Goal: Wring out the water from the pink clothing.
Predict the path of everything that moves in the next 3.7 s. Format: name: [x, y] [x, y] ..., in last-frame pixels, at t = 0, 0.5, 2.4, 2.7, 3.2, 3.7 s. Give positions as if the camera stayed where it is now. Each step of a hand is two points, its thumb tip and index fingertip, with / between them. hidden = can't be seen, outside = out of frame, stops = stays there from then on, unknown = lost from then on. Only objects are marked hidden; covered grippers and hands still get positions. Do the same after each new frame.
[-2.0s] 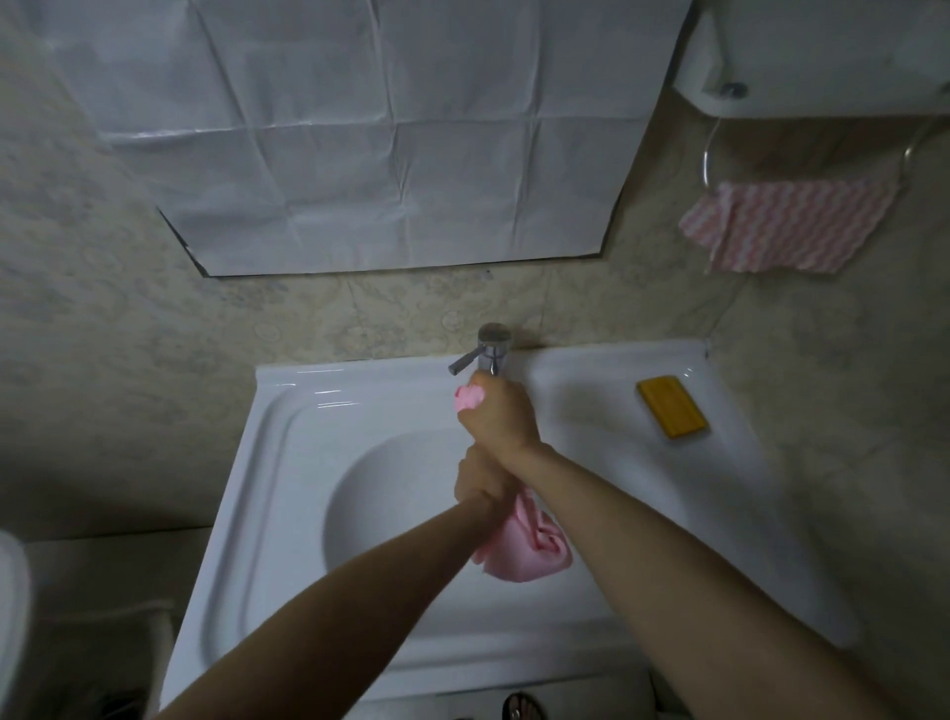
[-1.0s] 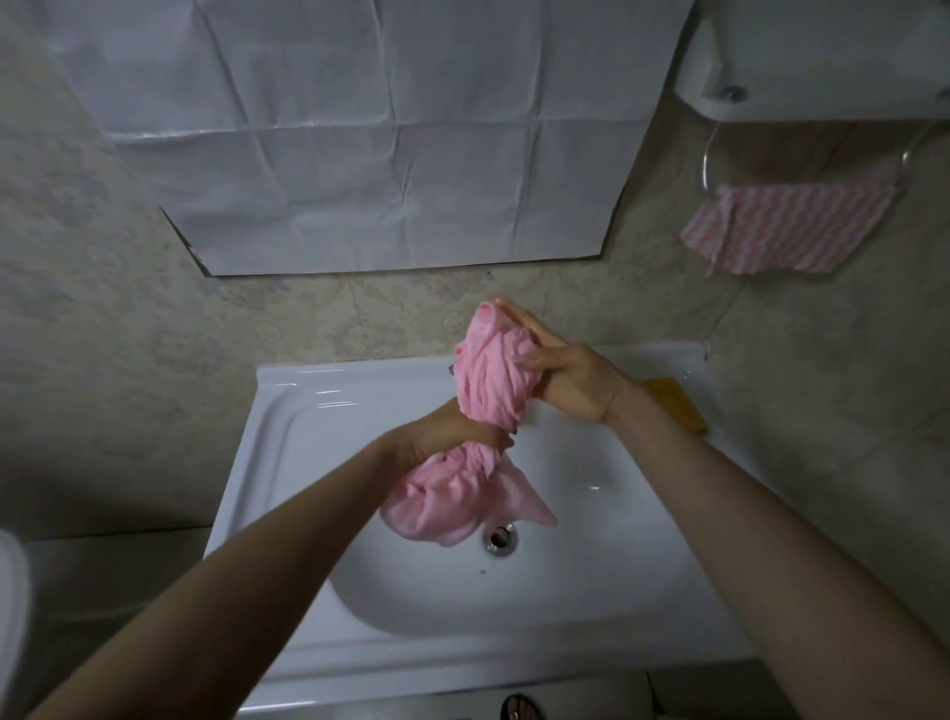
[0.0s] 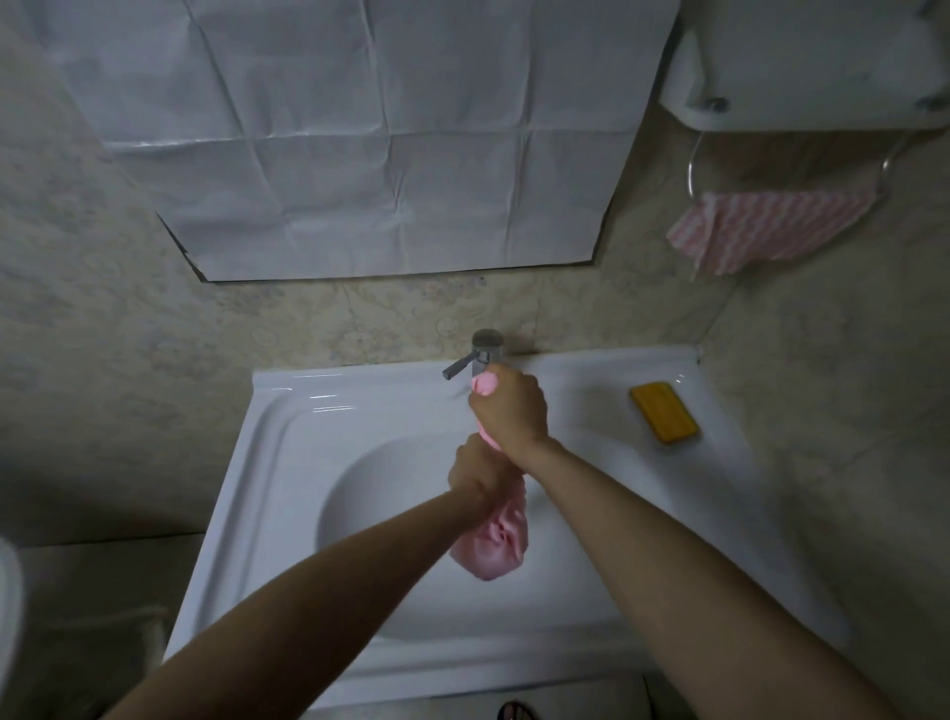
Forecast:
pink satin garment: [496, 531] [493, 533] [534, 358] [520, 376] [510, 341] [503, 336]
left hand: [510, 460]/[512, 469] [507, 455]/[511, 456] [555, 390]/[520, 336] [524, 412]/[527, 396] [517, 378]/[511, 333] [509, 375]/[501, 324]
right hand: [478, 386]/[481, 389] [447, 394]/[463, 372] [450, 447]/[456, 451] [466, 470]/[460, 465] [458, 410]/[440, 420] [530, 362]/[446, 394]

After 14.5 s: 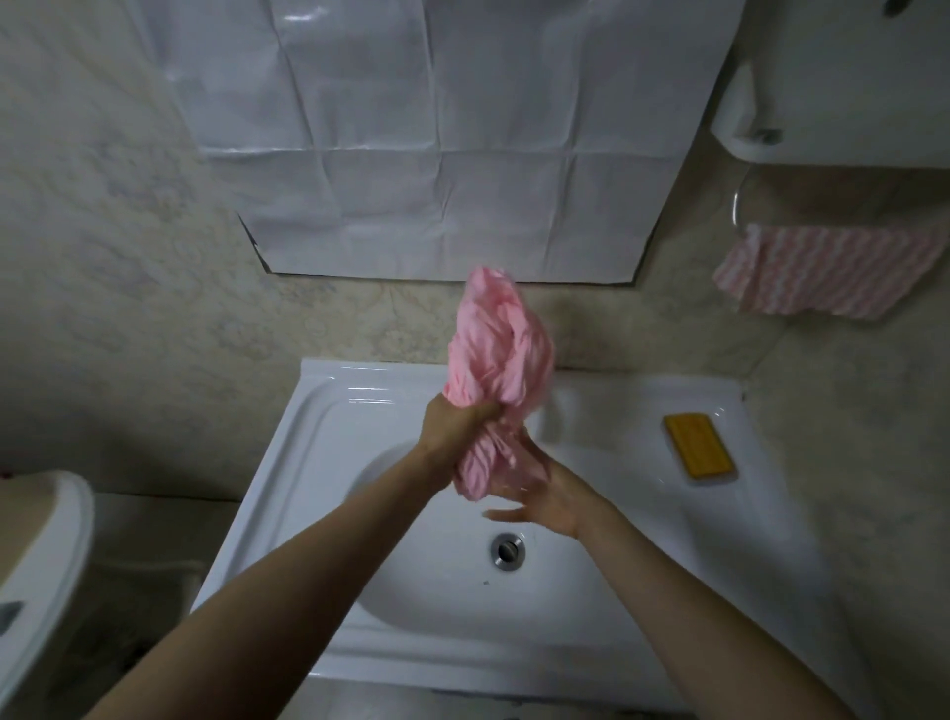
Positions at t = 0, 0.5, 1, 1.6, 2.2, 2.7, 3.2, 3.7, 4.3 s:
pink satin garment: [497, 379] [509, 389] [525, 403] [512, 433] [478, 393] [486, 394] [489, 403] [478, 406] [481, 424]

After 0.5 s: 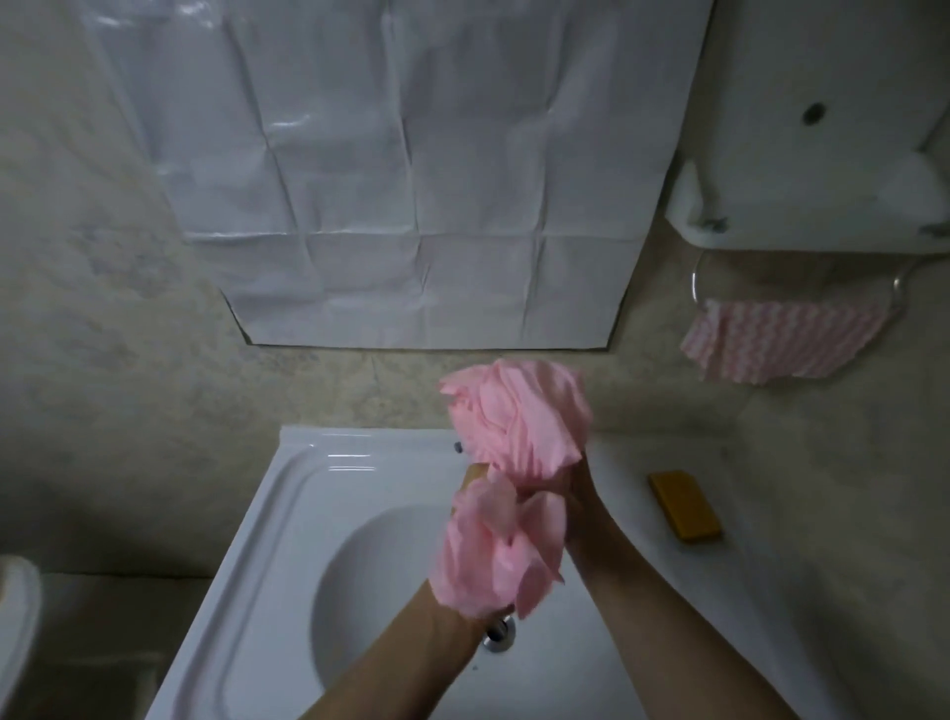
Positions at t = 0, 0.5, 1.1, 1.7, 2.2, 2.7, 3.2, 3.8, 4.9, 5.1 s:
pink satin garment: [489, 460] [504, 479] [493, 503] [457, 466] [466, 464] [470, 473] [458, 477] [462, 494] [449, 456] [450, 452]

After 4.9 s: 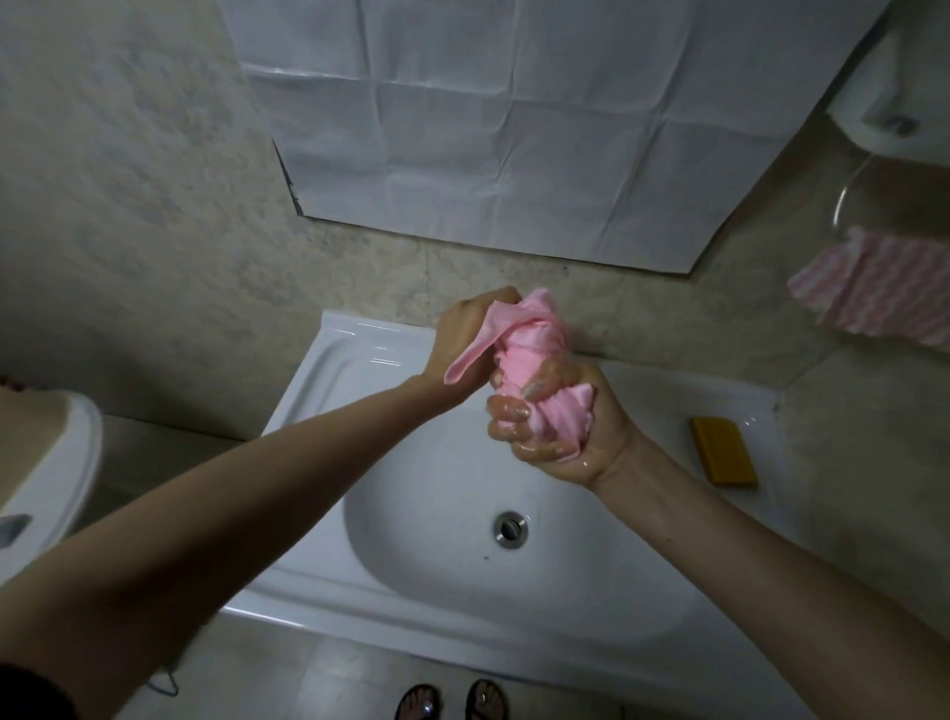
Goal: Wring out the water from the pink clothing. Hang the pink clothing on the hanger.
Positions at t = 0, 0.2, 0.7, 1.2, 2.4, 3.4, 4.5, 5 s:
pink satin garment: [530, 361] [517, 360] [512, 340] [508, 321] [548, 310] [556, 389] outside hidden
right hand: [523, 404]/[507, 396] [513, 387]/[494, 378] unknown

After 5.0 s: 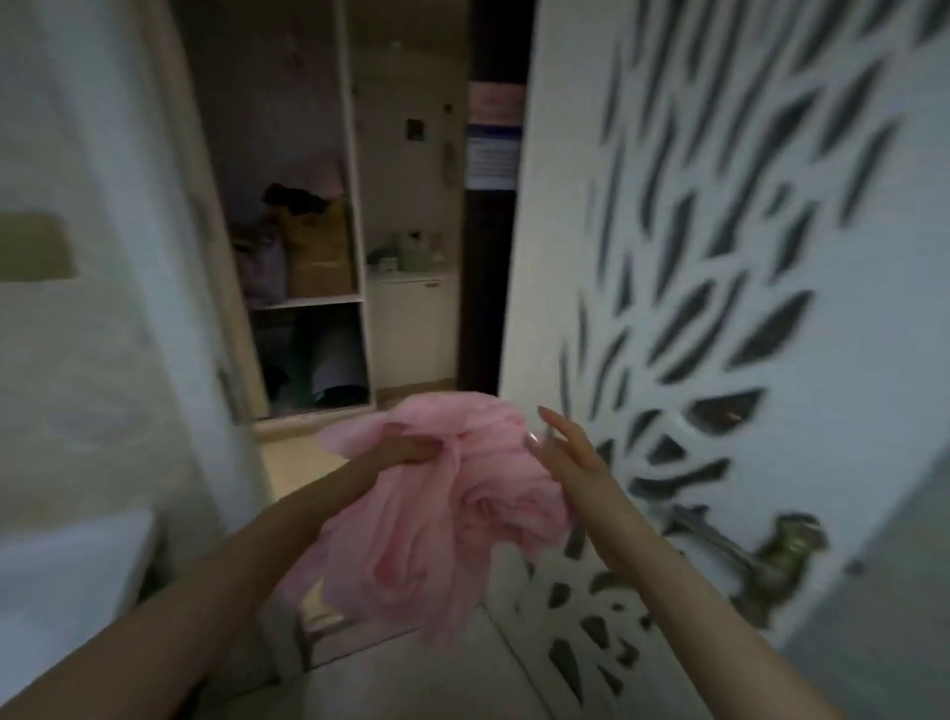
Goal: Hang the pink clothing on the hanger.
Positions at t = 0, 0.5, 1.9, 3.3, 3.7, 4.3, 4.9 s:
pink satin garment: [438, 505] outside hidden hidden hidden hidden hidden
right hand: [523, 439]/[529, 416] outside unknown

